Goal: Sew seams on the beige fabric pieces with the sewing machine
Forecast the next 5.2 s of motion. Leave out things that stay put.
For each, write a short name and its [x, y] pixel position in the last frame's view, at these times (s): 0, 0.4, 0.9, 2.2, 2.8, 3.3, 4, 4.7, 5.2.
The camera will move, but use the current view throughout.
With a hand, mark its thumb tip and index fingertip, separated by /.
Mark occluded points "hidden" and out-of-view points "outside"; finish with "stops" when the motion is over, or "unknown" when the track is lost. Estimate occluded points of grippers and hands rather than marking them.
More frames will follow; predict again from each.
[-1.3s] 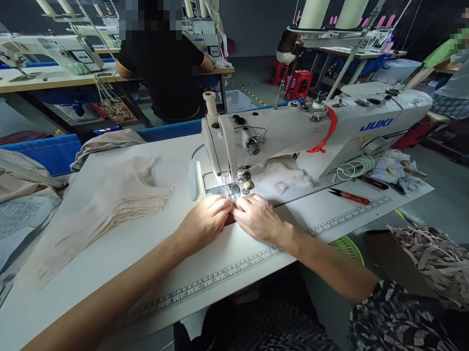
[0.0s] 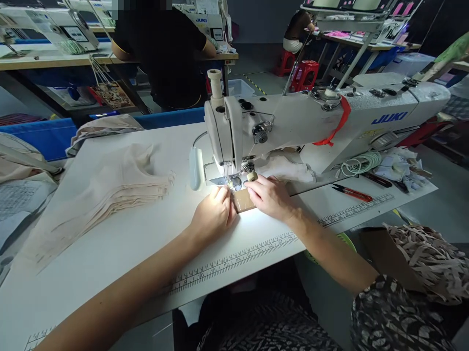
sheer beige fabric panel: hidden hidden hidden [149, 241] [127, 226] stops
sheer beige fabric panel: [103, 177] [103, 177] [103, 177] [103, 177] [100, 187] [100, 218] [193, 224] stops
left hand: [233, 203]/[232, 198] [232, 203]/[231, 198] [228, 198]/[230, 194] [160, 206]/[159, 209] [147, 179]/[149, 184] [133, 198]/[131, 204] [229, 194]/[223, 198] [226, 193]/[221, 197] [223, 193]/[220, 197]
right hand: [249, 186]/[247, 190] [246, 173]/[248, 182] [248, 175]/[251, 186] [232, 197]/[232, 203] [240, 196]/[235, 199] [246, 221]/[239, 215] [235, 205]/[235, 203] stops

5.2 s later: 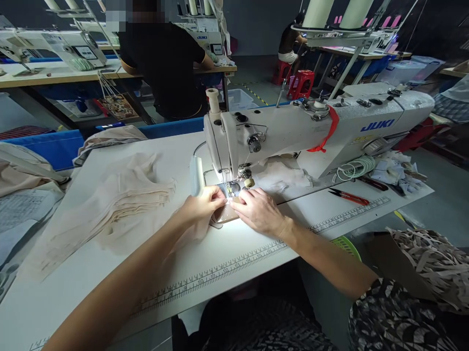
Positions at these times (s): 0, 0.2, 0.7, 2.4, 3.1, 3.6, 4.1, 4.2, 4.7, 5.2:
sheer beige fabric panel: [192, 226] [180, 230] [179, 226] [181, 240] hidden hidden hidden hidden hidden hidden
small white fabric piece: [228, 209] hidden hidden [230, 207] outside hidden hidden hidden hidden hidden
small white fabric piece: [282, 176] [282, 176] [282, 176] [282, 176] [282, 176] [282, 176] [282, 176] [282, 176] [277, 179] [268, 191]
left hand: [223, 199]/[220, 203] [223, 203]/[228, 202] [229, 211]/[230, 201] [210, 190]/[213, 187] unknown
right hand: [236, 208]/[235, 207] [236, 209]/[236, 208] [243, 197]/[241, 199] [238, 197]/[238, 201] [249, 327]/[248, 332] [248, 288]/[245, 283] [287, 174]/[283, 177] [280, 171]/[277, 174] [281, 173]/[279, 174] [283, 168]/[281, 167]

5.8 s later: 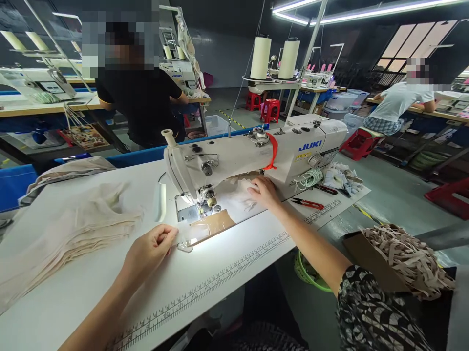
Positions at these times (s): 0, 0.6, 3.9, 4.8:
sheer beige fabric panel: [70, 221] [70, 221] [150, 284] [149, 283]
left hand: [179, 230]/[173, 244] [169, 229]/[169, 230] [196, 227]/[193, 231] [195, 225]/[193, 229]
right hand: [249, 188]/[249, 186] [210, 232]/[205, 229] [216, 226]/[216, 234] [214, 232]/[208, 232]

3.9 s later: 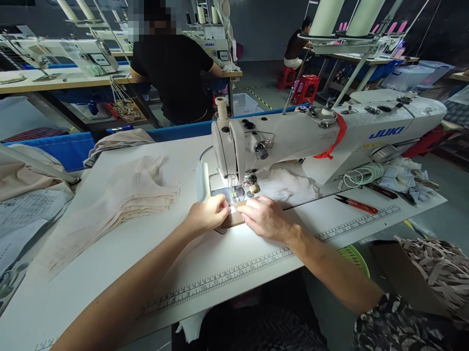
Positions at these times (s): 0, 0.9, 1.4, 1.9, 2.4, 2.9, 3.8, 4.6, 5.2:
small white fabric piece: [234, 212] [232, 215] hidden hidden hidden hidden [224, 216] [227, 219] [227, 220]
sheer beige fabric panel: [183, 252] [182, 251] [184, 233] [178, 231] [177, 228] [178, 225] [196, 236] [146, 261] [152, 253]
left hand: [226, 209]/[223, 213] [225, 207]/[223, 210] [233, 227]/[235, 213] [232, 212]/[233, 200] stops
right hand: [246, 212]/[245, 219] [243, 217]/[237, 215] [240, 217]/[234, 214] [251, 198]/[247, 202] [247, 192]/[246, 196] [247, 188]/[250, 194] [228, 218]/[234, 213] [237, 209]/[236, 214] [243, 205]/[238, 209]

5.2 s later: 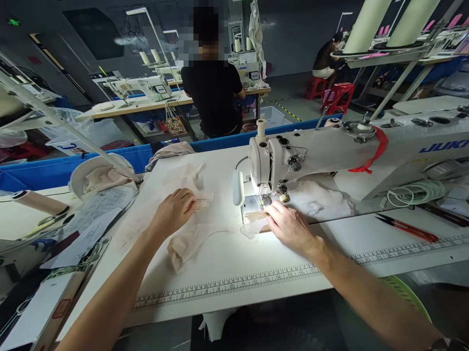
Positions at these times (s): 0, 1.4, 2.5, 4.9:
sheer beige fabric panel: [165, 195] [160, 196] [164, 207] [234, 234]
left hand: [194, 201]/[195, 205] [183, 197]/[183, 195] [195, 212]/[199, 207] unknown
right hand: [270, 214]/[264, 217] [271, 214]/[266, 218] [273, 213]/[267, 214] [276, 224]/[262, 218]

